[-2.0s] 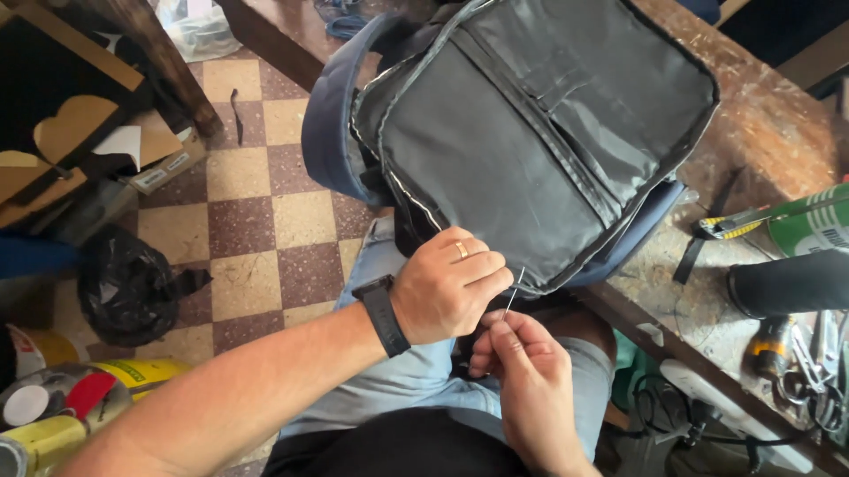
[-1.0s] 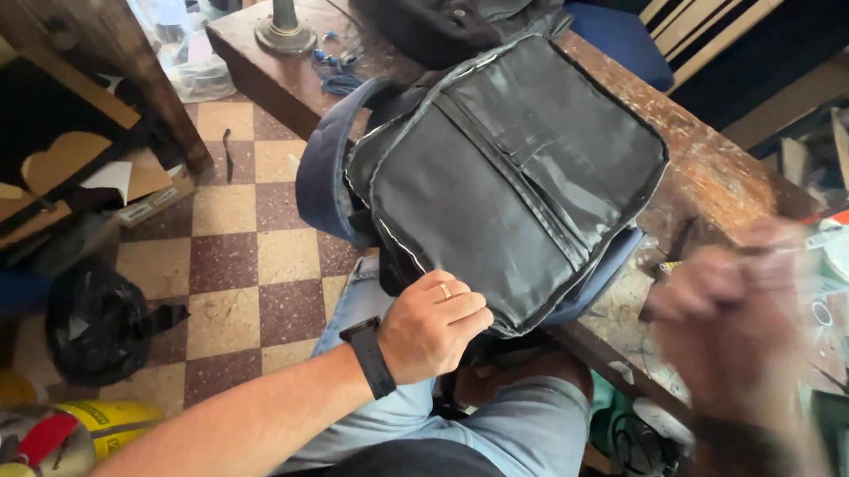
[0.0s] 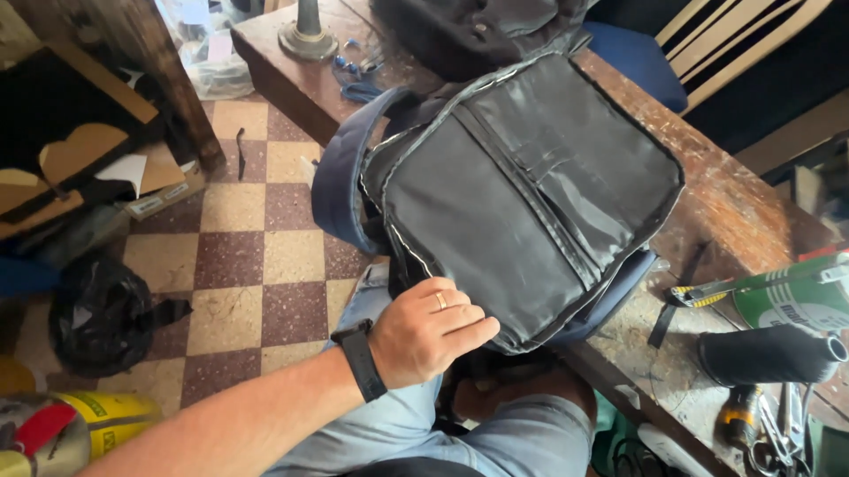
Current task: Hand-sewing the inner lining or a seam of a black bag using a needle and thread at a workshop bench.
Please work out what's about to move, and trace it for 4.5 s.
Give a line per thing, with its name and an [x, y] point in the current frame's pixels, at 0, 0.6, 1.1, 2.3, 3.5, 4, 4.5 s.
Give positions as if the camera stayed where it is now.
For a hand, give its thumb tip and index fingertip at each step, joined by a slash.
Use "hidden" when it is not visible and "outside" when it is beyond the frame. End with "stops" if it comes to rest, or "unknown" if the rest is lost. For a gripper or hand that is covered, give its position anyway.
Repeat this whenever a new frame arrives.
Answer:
left hand: [483, 323]/[490, 328] [484, 308]/[483, 320] [482, 305]/[487, 319] [494, 313]/[483, 315] [490, 309]/[484, 318] [502, 314]/[493, 309] [507, 356]/[505, 346]
right hand: [766, 461]/[743, 440] [552, 313]/[517, 315] [557, 311]/[520, 315] [538, 303]/[525, 310] [537, 467]/[487, 433] unknown

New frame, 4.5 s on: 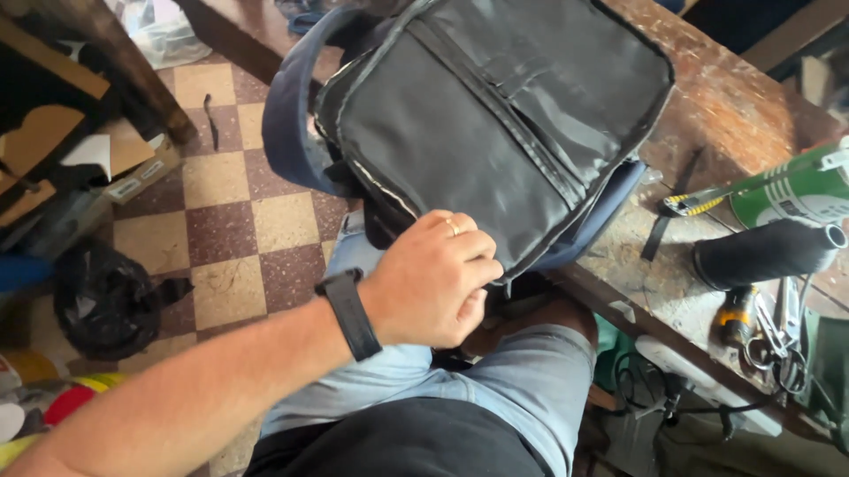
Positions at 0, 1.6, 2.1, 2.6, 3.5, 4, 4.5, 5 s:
navy backpack with black lining: [487, 113] [525, 129] [502, 123] [502, 128] [509, 151] [514, 155] stops
left hand: [484, 289]/[483, 280] [451, 254]/[483, 242] [455, 248]/[457, 247] [383, 185]/[400, 179] [459, 320]/[469, 275] [527, 306]/[527, 316] [518, 295]/[516, 280] [487, 283]/[507, 290]

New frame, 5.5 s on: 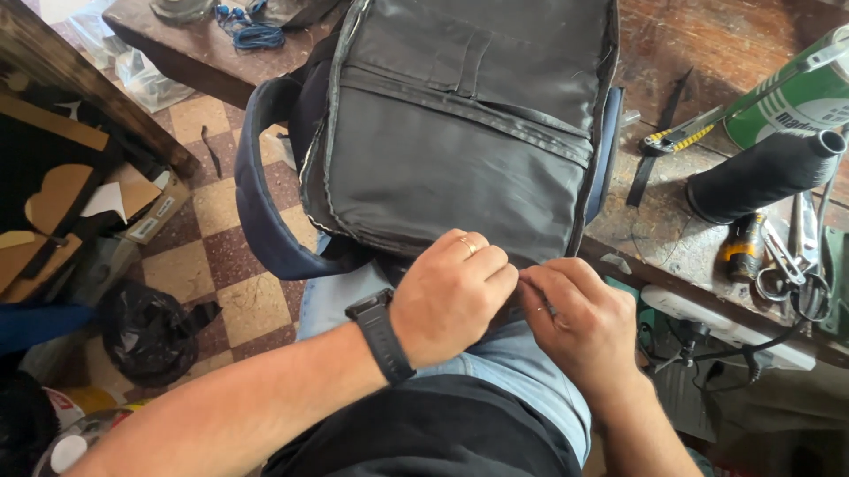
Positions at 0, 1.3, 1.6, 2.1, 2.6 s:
sewing needle with thread: hidden [519, 293] [514, 293] [513, 292] [517, 274]
left hand: [500, 272]/[504, 281] [502, 262]/[498, 271] [502, 263]/[496, 272] [505, 268]/[490, 281] [503, 273]/[487, 294]
right hand: [526, 280]/[524, 276] [506, 317]/[497, 323] [504, 317]/[494, 320] [506, 315]/[495, 315] [513, 302]/[499, 295]

